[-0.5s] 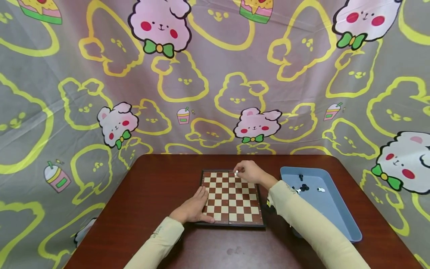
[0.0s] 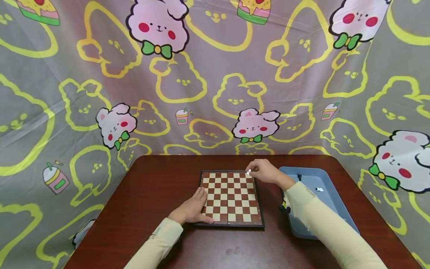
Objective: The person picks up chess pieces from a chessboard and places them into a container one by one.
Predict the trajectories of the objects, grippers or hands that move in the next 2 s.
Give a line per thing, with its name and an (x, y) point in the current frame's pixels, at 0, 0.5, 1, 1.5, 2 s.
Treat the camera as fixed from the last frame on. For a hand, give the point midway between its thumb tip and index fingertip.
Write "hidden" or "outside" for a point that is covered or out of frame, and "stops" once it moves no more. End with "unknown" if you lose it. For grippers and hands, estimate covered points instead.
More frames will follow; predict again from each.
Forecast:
small white chess piece: (248, 173) (267, 174) (285, 181) (300, 189) (306, 194)
right hand: (247, 173) (265, 176) (284, 183) (298, 190) (305, 195)

